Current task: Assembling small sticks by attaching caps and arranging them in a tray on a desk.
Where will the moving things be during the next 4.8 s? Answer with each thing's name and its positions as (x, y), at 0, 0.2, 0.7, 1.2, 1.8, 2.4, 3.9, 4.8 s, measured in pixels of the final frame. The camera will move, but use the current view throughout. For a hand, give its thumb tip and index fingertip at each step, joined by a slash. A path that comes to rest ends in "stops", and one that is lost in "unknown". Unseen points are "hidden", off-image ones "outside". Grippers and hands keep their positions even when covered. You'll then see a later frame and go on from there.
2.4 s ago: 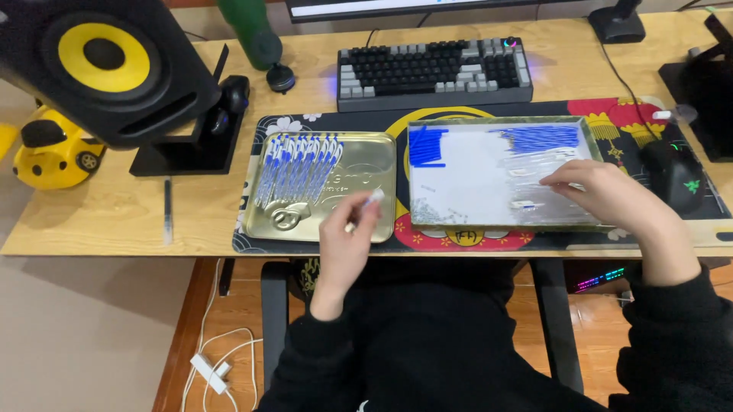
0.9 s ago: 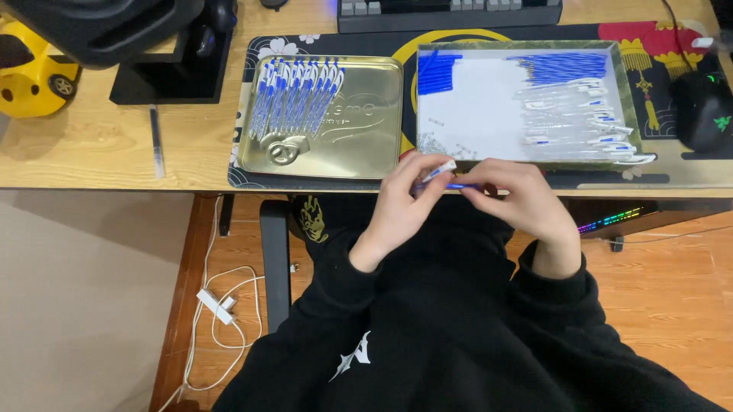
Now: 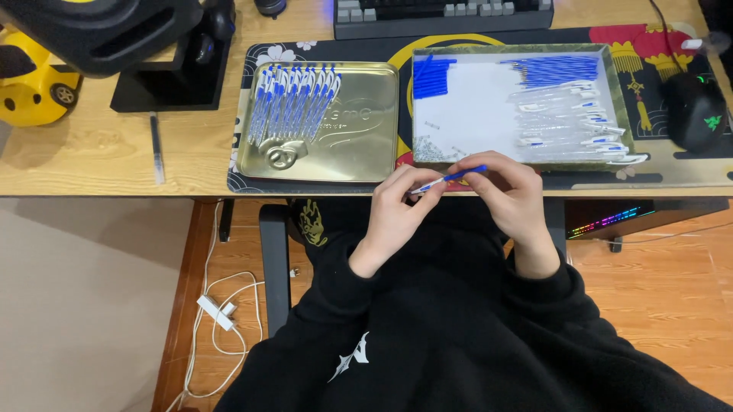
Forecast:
clear pen barrel with white clip: (421, 190) (423, 188) (423, 190) (423, 191) (423, 191) (420, 186) (428, 175) (438, 174)
blue pen plunger cap: (464, 173) (465, 175) (464, 174) (460, 177) (460, 179) (451, 174) (443, 168) (451, 168)
left hand: (445, 184)/(444, 175) (447, 183)/(444, 177) (448, 184)/(443, 178) (447, 186)/(441, 182) (444, 185)/(441, 181) (443, 182)/(440, 175) (436, 178)/(441, 160) (437, 181)/(444, 160)
right hand: (462, 174)/(458, 165) (462, 179)/(457, 166) (462, 178)/(460, 162) (459, 181)/(455, 169) (464, 176)/(453, 174) (458, 179)/(455, 161) (454, 183)/(443, 169) (469, 178)/(456, 157)

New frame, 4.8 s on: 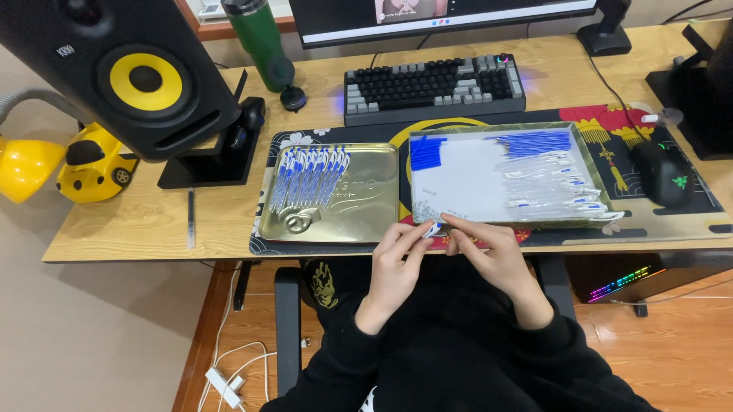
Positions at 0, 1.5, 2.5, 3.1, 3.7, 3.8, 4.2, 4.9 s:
clear pen barrel with white clip: (428, 232) (427, 229) (414, 228) (366, 207) (354, 165) (352, 164) (351, 161) (340, 177)
blue pen plunger cap: (439, 227) (439, 221) (427, 215) (368, 188) (360, 153) stops
black computer mouse: (662, 173) (649, 161) (657, 164) (657, 164) (645, 162) (644, 162) (643, 165) (636, 167)
left hand: (429, 238)/(432, 220) (426, 236)/(429, 218) (417, 229)/(420, 216) (372, 217)/(364, 192) (374, 190)/(358, 179) (372, 189)/(354, 177) (373, 187)/(346, 165) (394, 219)/(393, 210)
right hand: (455, 235)/(442, 217) (638, 169)/(665, 140) outside (676, 179)/(648, 173) unknown

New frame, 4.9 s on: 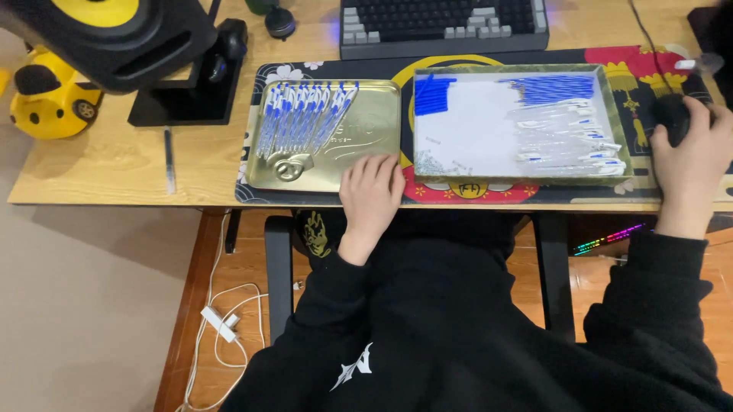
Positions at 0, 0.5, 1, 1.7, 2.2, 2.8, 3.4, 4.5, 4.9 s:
clear pen barrel with white clip: hidden hidden hidden hidden hidden (536, 149) (392, 198) (405, 190) (414, 193)
black computer mouse: (671, 118) (671, 117) (677, 120) (685, 126) stops
left hand: (396, 167)/(396, 157) (396, 167)/(396, 157) (398, 168)/(399, 157) (396, 166)/(396, 157) (399, 167)/(398, 156) (412, 176)/(409, 157) (373, 180)/(379, 181) (422, 194)/(414, 185) (423, 196)/(427, 180)
right hand: (664, 126)/(690, 98) (663, 126)/(689, 97) (665, 128)/(692, 102) (692, 108)/outside (576, 134)/(574, 127) (543, 146)/(543, 140) (611, 84)/(608, 80) (434, 136)/(430, 134) (447, 139)/(435, 132)

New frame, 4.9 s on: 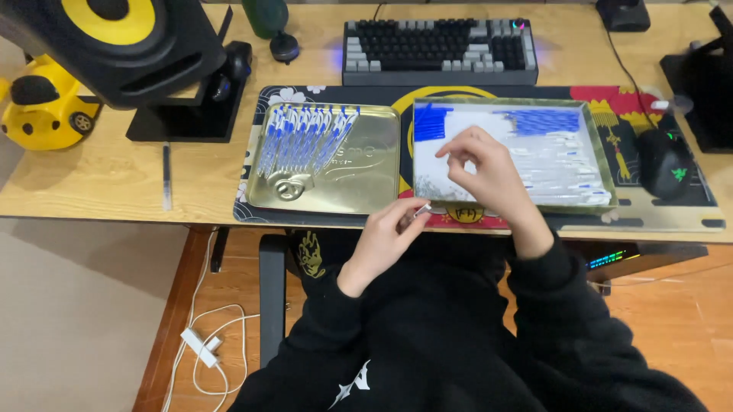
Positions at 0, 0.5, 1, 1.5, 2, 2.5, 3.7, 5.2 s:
clear pen barrel with white clip: (417, 213) (427, 217) (426, 220) (415, 219) (422, 216) (406, 200) (399, 192) (427, 209)
black computer mouse: (663, 164) (663, 164) (663, 164) (663, 164) (662, 144) (662, 142) (660, 157) (660, 157)
left hand: (426, 216)/(430, 201) (441, 221)/(445, 209) (442, 218)/(443, 212) (433, 216)/(435, 209) (437, 217)/(439, 208) (417, 200)/(420, 188) (407, 198)/(409, 180) (426, 214)/(435, 198)
right hand: (450, 162)/(438, 155) (444, 212)/(444, 207) (444, 214)/(440, 208) (464, 196)/(451, 191) (662, 143)/(690, 131) (652, 153)/(676, 129) (548, 123)/(558, 130) (541, 123)/(548, 112)

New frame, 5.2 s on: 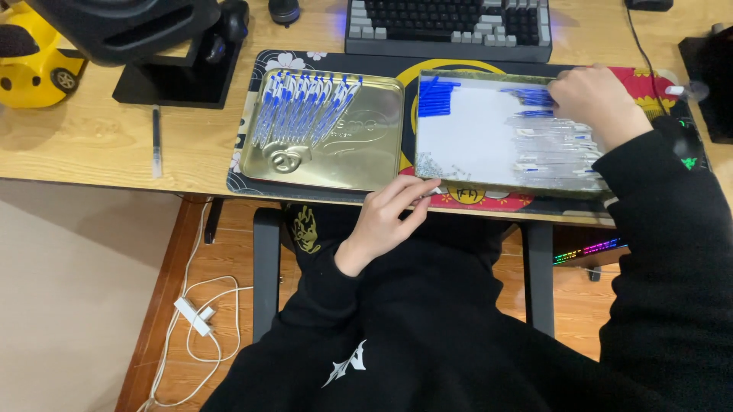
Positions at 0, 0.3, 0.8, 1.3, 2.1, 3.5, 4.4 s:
clear pen barrel with white clip: (428, 192) (420, 198) (427, 212) (426, 210) (398, 185) (422, 208) (420, 202)
thin blue ink refill: hidden (573, 92) (498, 210) (477, 198) hidden hidden hidden
blue pen plunger cap: hidden hidden hidden hidden (433, 82) (463, 196) (458, 192)
left hand: (427, 198)/(437, 182) (432, 201)/(432, 191) (449, 214)/(451, 200) (443, 208)/(444, 201) (412, 184)/(413, 174) (443, 206)/(448, 196) (437, 199)/(440, 193)
right hand: (550, 110)/(558, 99) (574, 117)/(583, 96) (489, 205)/(484, 199) (468, 199)/(467, 195) (433, 101)/(437, 96) (453, 201)/(455, 193) (450, 195)/(445, 189)

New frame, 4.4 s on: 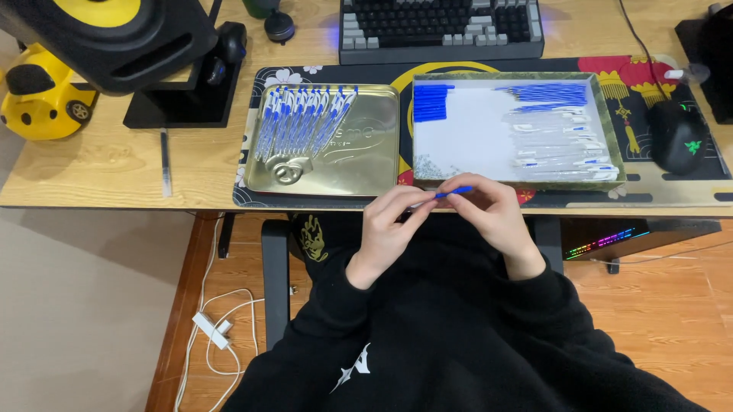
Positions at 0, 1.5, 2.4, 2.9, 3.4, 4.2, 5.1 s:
right hand: (446, 195)/(442, 189) (442, 192)/(442, 181) (454, 183)/(455, 178) (449, 200)/(447, 196) (441, 191)/(439, 184) (457, 182)/(457, 179) (451, 185)/(450, 178)

